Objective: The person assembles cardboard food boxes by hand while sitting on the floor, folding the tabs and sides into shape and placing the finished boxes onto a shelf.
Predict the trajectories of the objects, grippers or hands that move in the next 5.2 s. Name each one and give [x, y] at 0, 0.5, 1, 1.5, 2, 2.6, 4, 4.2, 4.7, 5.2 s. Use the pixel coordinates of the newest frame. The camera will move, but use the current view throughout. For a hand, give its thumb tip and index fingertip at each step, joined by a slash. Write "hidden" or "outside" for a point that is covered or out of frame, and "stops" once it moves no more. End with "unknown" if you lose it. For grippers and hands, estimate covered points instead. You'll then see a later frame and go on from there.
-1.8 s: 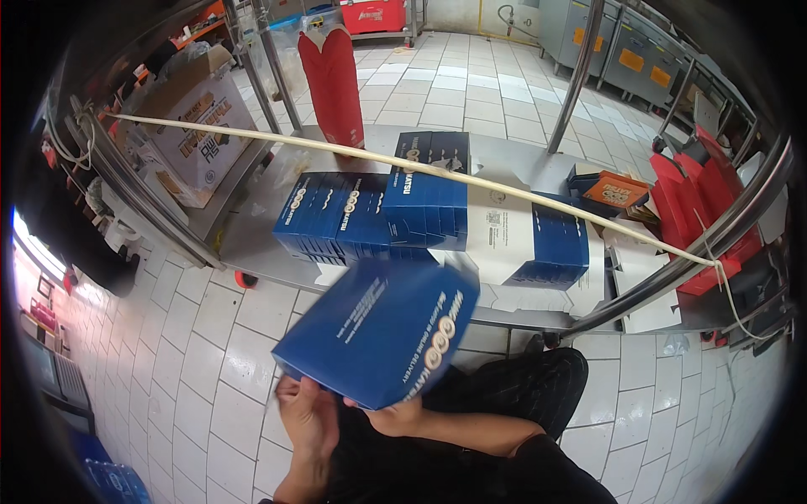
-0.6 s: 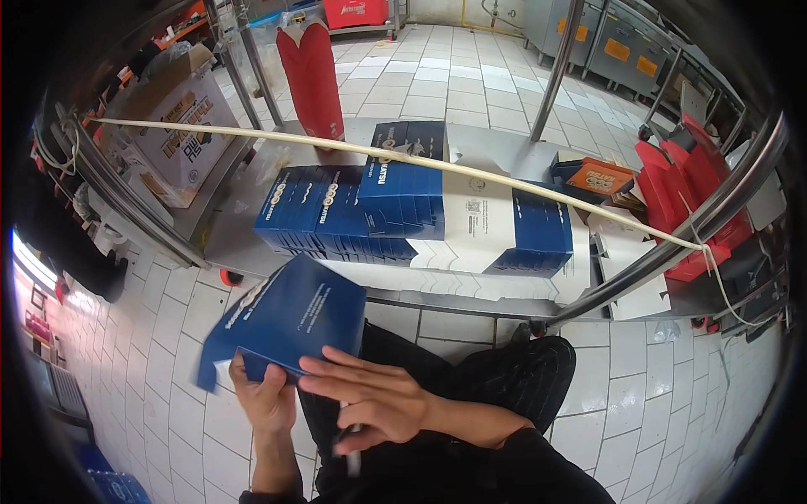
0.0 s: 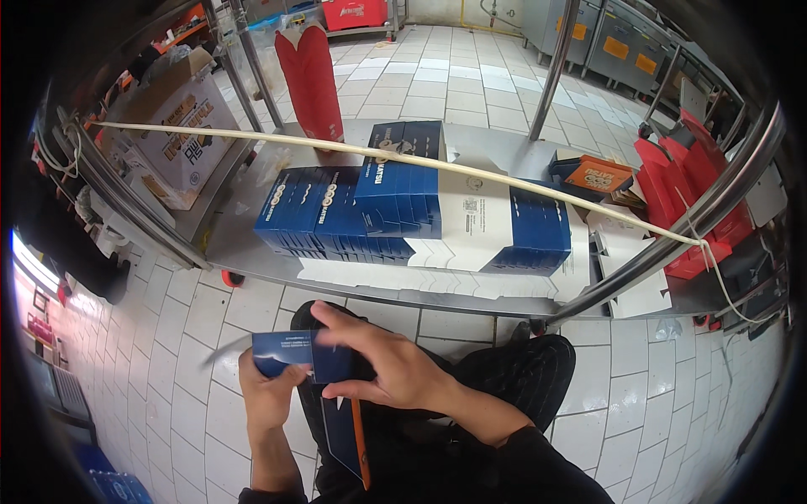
blue and orange cardboard food box: [309, 372] [293, 378] [321, 355] [369, 333] [439, 386] [468, 319] [450, 188] [449, 191] [465, 193] [462, 194]
left hand: [298, 357]/[288, 344] [224, 387]/[257, 339] [237, 360]/[244, 336] [299, 368]/[301, 357] [355, 384]/[329, 343] [396, 360]/[423, 295] [432, 194]/[425, 153] [428, 196]/[427, 152] [446, 160]/[445, 131] [436, 150]/[431, 125]
right hand: [331, 399]/[319, 330] [349, 420]/[341, 388] [334, 444]/[315, 425] [324, 414]/[317, 386] [378, 404]/[357, 365] [523, 410]/[540, 356] [446, 200]/[454, 168] [455, 213]/[458, 182] [465, 141]/[458, 124] [467, 163]/[476, 135]

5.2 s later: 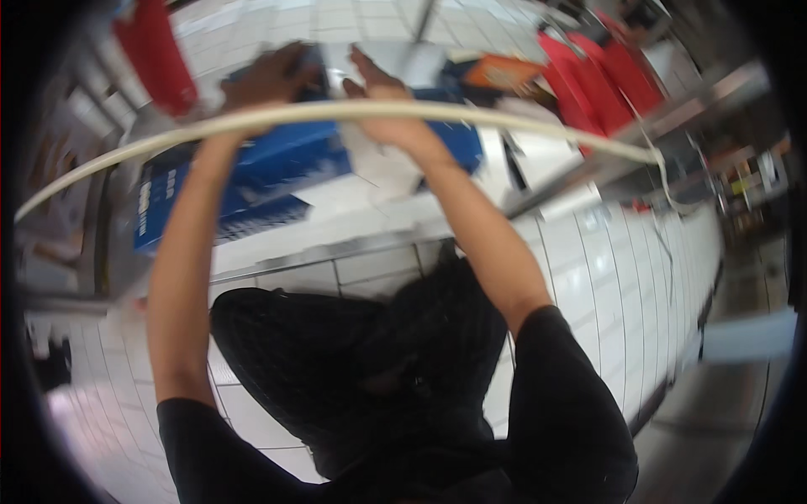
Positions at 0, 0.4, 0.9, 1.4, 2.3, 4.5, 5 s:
blue and orange cardboard food box: [545, 170] [545, 170] [556, 173] [552, 172] [552, 172] [183, 370] [187, 391]
left hand: [307, 80]/[298, 52] [262, 270]/[263, 268] [283, 264]/[286, 268] [286, 270]/[287, 273] [289, 275]/[286, 277] [208, 381]/[224, 380] [198, 384]/[207, 353]
right hand: [348, 85]/[355, 51] [538, 183]/[545, 174] [556, 188]/[557, 173] [537, 186]/[536, 183] [537, 187]/[541, 175] unknown

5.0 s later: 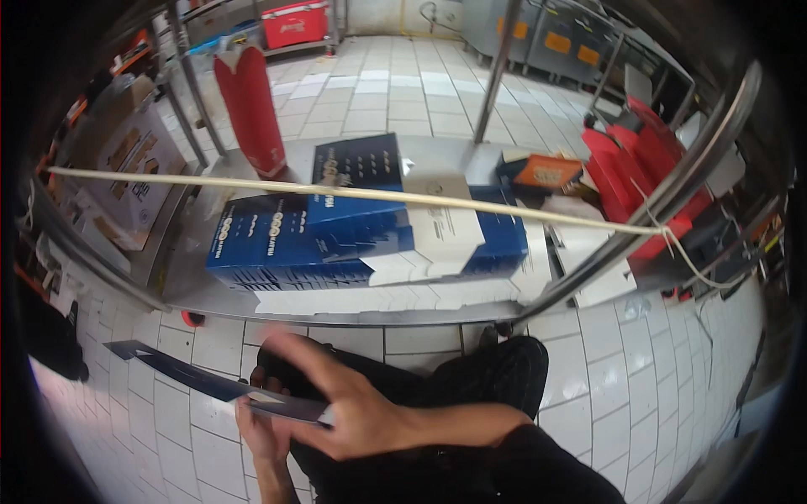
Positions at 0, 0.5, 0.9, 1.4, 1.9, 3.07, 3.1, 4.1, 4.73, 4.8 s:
blue and orange cardboard food box: [227, 386] [222, 414] [256, 407] [228, 407] [257, 357] [284, 440] [285, 434] [266, 411] [250, 385] [219, 383]
left hand: [231, 393]/[250, 372] [208, 411]/[195, 385] [219, 409]/[215, 384] [232, 405]/[221, 381] [225, 417]/[221, 391] [174, 418]/[177, 392] [175, 419]/[176, 394] [248, 407]/[220, 387] [235, 412]/[223, 392] [195, 412]/[195, 386]
right hand: [297, 426]/[275, 350] [309, 436]/[280, 439] [317, 411]/[286, 405] [311, 426]/[282, 388] [299, 438]/[295, 413] [298, 365]/[310, 326] [299, 360]/[310, 321] [297, 439]/[272, 365] [311, 453]/[309, 435] [331, 464]/[334, 453]

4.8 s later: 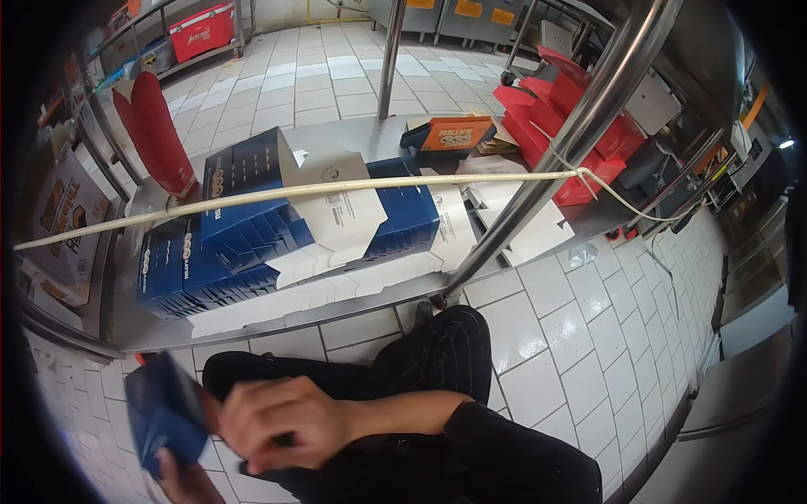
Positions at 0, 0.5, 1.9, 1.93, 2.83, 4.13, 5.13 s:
blue and orange cardboard food box: [170, 416] [278, 359] [411, 304] [430, 282] [299, 203] [323, 181] [301, 199]
left hand: [157, 448]/[153, 424] [176, 454]/[193, 415] [225, 395]/[213, 340] [219, 373]/[200, 317] [301, 201]/[286, 161] [306, 152]/[303, 128] [274, 162]/[278, 144]
right hand: [269, 477]/[270, 465] [243, 443]/[237, 430] [450, 397]/[460, 351] [477, 373]/[482, 334] [332, 214]/[328, 185] [318, 137]/[315, 121] [345, 223]/[341, 219]

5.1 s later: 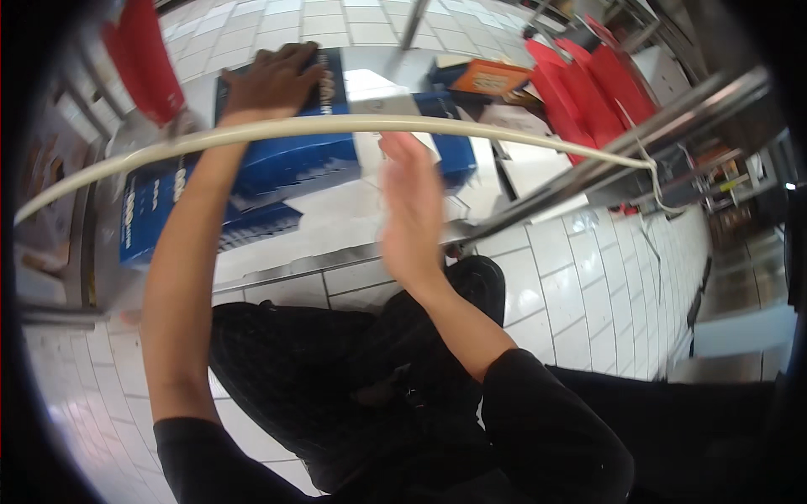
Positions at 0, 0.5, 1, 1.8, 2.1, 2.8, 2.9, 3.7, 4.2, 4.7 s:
blue and orange cardboard food box: [353, 126] [375, 127] stops
blue and orange cardboard food box: [536, 174] [536, 174] [550, 185] [543, 180] [554, 182] [547, 338] [425, 347] [197, 415] [203, 445] [199, 402]
left hand: [311, 79]/[316, 59] [326, 73]/[326, 43] [291, 73]/[289, 50] [295, 67]/[293, 44] [320, 67]/[314, 44] [349, 339]/[348, 323] [369, 419]/[386, 404] [200, 503]/[200, 429] [239, 411]/[221, 393] [242, 430]/[211, 380]
right hand: [412, 163]/[398, 157] [520, 184]/[523, 180] [525, 192]/[530, 186] [524, 182]/[529, 179] [536, 189]/[541, 184] [528, 390]/[523, 378] [438, 444]/[417, 419] [305, 459]/[288, 468] [295, 425]/[247, 407] [300, 431]/[291, 396]

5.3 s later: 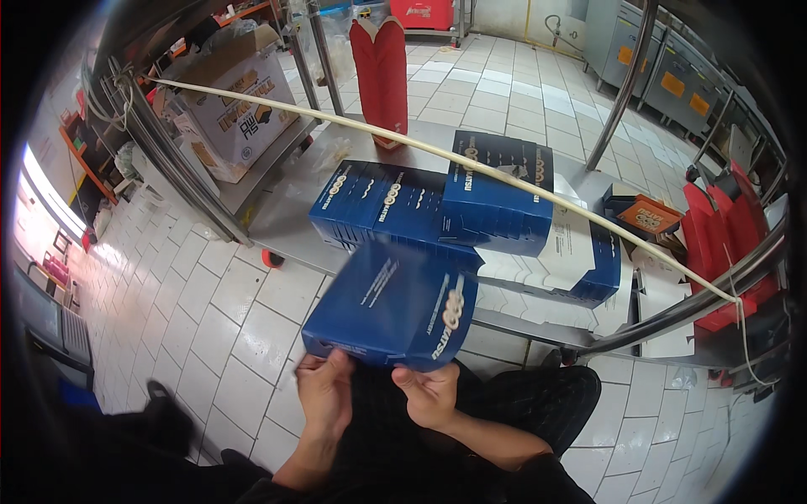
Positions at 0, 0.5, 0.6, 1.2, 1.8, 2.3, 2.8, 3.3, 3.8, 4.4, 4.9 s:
blue and orange cardboard food box: [393, 306] [348, 386] [335, 422] [303, 314] [356, 374] [337, 356] [411, 365] [421, 340] [487, 384] [471, 352] [623, 296]
left hand: [340, 349]/[337, 336] [241, 353]/[279, 324] [255, 367]/[284, 329] [318, 365]/[291, 339] [343, 369]/[328, 352] [335, 373]/[303, 331] [323, 373]/[328, 348] [331, 363]/[344, 366] [402, 373]/[374, 335] [396, 394]/[408, 357] [522, 227]/[513, 168]
right hand: [391, 368]/[387, 366] [397, 324]/[440, 285] [398, 347]/[417, 309] [374, 370]/[378, 364] [383, 398]/[392, 327] [381, 404]/[375, 378] [365, 419]/[378, 372] [374, 377]/[370, 353] [397, 400]/[385, 377] [480, 456]/[513, 403] [562, 351]/[609, 344]

